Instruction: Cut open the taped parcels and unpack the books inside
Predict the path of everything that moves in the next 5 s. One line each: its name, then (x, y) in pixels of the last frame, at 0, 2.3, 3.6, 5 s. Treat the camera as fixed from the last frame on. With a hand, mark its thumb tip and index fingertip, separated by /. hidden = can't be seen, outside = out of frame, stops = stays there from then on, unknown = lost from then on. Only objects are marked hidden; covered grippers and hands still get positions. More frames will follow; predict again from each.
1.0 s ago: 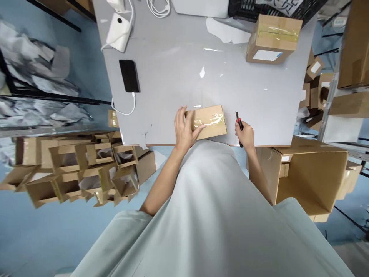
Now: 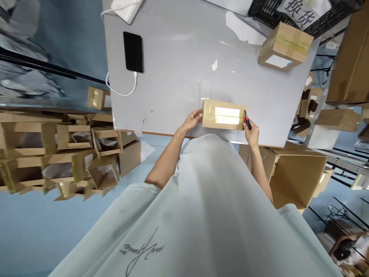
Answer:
small taped cardboard box: (224, 115) (227, 115) (212, 116) (221, 118)
red and black utility knife: (247, 121) (209, 114) (259, 117) (236, 122)
left hand: (204, 113)/(204, 109) (208, 120)/(208, 109) (194, 114)/(190, 106) (207, 119)/(210, 102)
right hand: (245, 123)/(242, 120) (207, 118)/(209, 115) (254, 119)/(254, 122) (233, 121)/(237, 119)

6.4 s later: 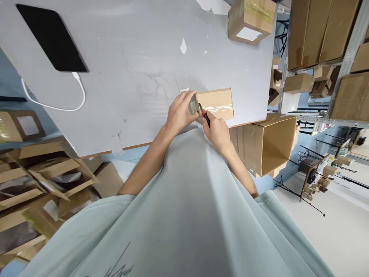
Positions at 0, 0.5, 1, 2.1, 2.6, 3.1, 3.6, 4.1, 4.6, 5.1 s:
small taped cardboard box: (213, 105) (213, 107) (213, 113) (217, 113) (217, 114) (216, 111) (203, 106) stops
red and black utility knife: (205, 115) (204, 115) (207, 126) hidden (219, 127) (251, 119) (242, 107) (243, 107) (231, 110) (227, 107)
left hand: (200, 111)/(198, 93) (198, 114)/(199, 96) (193, 110)/(197, 100) (211, 103)/(206, 103) (210, 101)/(206, 101) (202, 102)/(199, 95) (210, 98)/(204, 88) (214, 101)/(214, 94) (218, 101)/(216, 94) (218, 102)/(218, 95)
right hand: (204, 119)/(204, 115) (205, 121)/(204, 121) (207, 131)/(207, 131) unknown

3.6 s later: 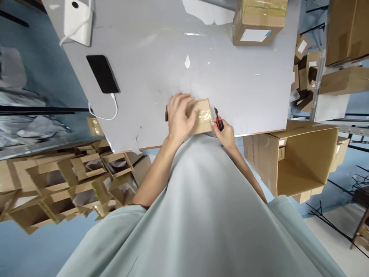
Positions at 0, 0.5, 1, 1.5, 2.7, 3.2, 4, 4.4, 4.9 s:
small taped cardboard box: (191, 117) (191, 116) (190, 115) (192, 117) (193, 120) (181, 120) (200, 117) (205, 113) (205, 113)
red and black utility knife: (219, 121) (214, 123) (201, 125) (196, 122) (231, 123) (231, 115) (231, 121) (230, 126) (230, 126)
left hand: (198, 109)/(193, 99) (205, 111)/(206, 104) (208, 112)/(208, 105) (207, 113)/(210, 106) (186, 122)/(173, 104) (165, 123)/(157, 114) (183, 117)/(180, 115) (180, 116)/(181, 116) (188, 138)/(184, 125)
right hand: (212, 122)/(214, 124) (217, 125)/(216, 119) (213, 128)/(218, 120) (213, 135)/(221, 121) (235, 126)/(241, 123) (232, 120)/(233, 117) (221, 112)/(221, 109) (226, 107)/(229, 104) (222, 89)/(226, 86)

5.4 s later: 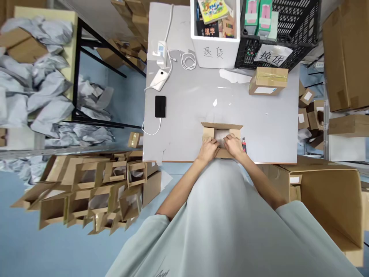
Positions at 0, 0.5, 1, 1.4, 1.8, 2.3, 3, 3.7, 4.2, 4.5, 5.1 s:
small taped cardboard box: (221, 138) (226, 142) (233, 142) (238, 140) (230, 139) (221, 139) (220, 143) stops
tan paperback book: hidden hidden hidden (224, 136) (224, 136) (227, 134) (221, 131) (232, 128) (219, 130) (217, 133) (218, 135)
white packing wrap sheet: (221, 137) (221, 137) (223, 138) (222, 139) (219, 140) (217, 134) (211, 138) hidden hidden hidden hidden
left hand: (217, 148)/(220, 145) (199, 147)/(199, 144) (227, 140)/(230, 137) (222, 144)/(224, 145) (219, 140)/(220, 142) (215, 132)/(217, 133) (218, 145)/(222, 143) (216, 129)/(219, 127) (207, 132)/(206, 130) (208, 138)/(204, 138) (213, 146)/(207, 146)
right hand: (226, 141)/(224, 142) (240, 152)/(240, 145) (238, 152)/(237, 144) (237, 151)/(237, 143) (235, 149)/(234, 142) (232, 143)/(229, 143) (227, 134)/(226, 132) (259, 144)/(254, 146) (237, 145)/(237, 142) (237, 132)/(239, 123) (234, 124)/(239, 115)

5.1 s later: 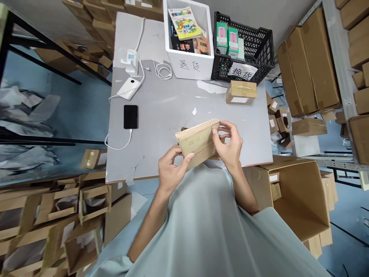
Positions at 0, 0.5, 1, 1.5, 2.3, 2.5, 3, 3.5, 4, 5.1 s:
tan paperback book: (199, 143) (197, 143) (211, 147) (207, 148) (204, 149) (204, 149) (210, 153) (205, 151) (208, 149) (210, 145)
left hand: (194, 153)/(188, 155) (194, 147)/(189, 151) (208, 162)/(208, 155) (213, 165)/(210, 169) (180, 154)/(179, 155) (181, 155)/(179, 155) (202, 167)/(197, 166) (180, 157)/(179, 159) (196, 161)/(191, 152) (195, 159)/(201, 161)
right hand: (213, 130)/(218, 122) (196, 154)/(211, 133) (216, 148)/(204, 149) (213, 154)/(204, 149) (218, 160)/(207, 147) (218, 159)/(207, 146) (213, 160)/(204, 148) (220, 158)/(208, 150) (209, 156)/(205, 144) (216, 151)/(208, 145)

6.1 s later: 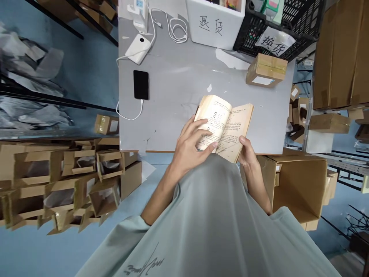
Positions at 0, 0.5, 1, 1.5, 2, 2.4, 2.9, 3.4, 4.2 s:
tan paperback book: (224, 129) (216, 129) (212, 130) (211, 129) (210, 127) (208, 127) (213, 123) (215, 123) (221, 123)
left hand: (216, 143)/(212, 136) (216, 151)/(211, 142) (210, 146)/(206, 148) (201, 148)/(197, 152) (198, 147)/(192, 151) (200, 151)/(197, 153) (203, 142)/(201, 137) (204, 136)/(198, 136) (201, 141)/(197, 144)
right hand: (239, 135)/(225, 126) (220, 133)/(216, 125) (214, 134)/(211, 123) (221, 132)/(216, 124) (222, 133)/(217, 127) (221, 134)/(215, 130) (226, 132)/(220, 127) (229, 132)/(224, 129) (235, 132)/(229, 127)

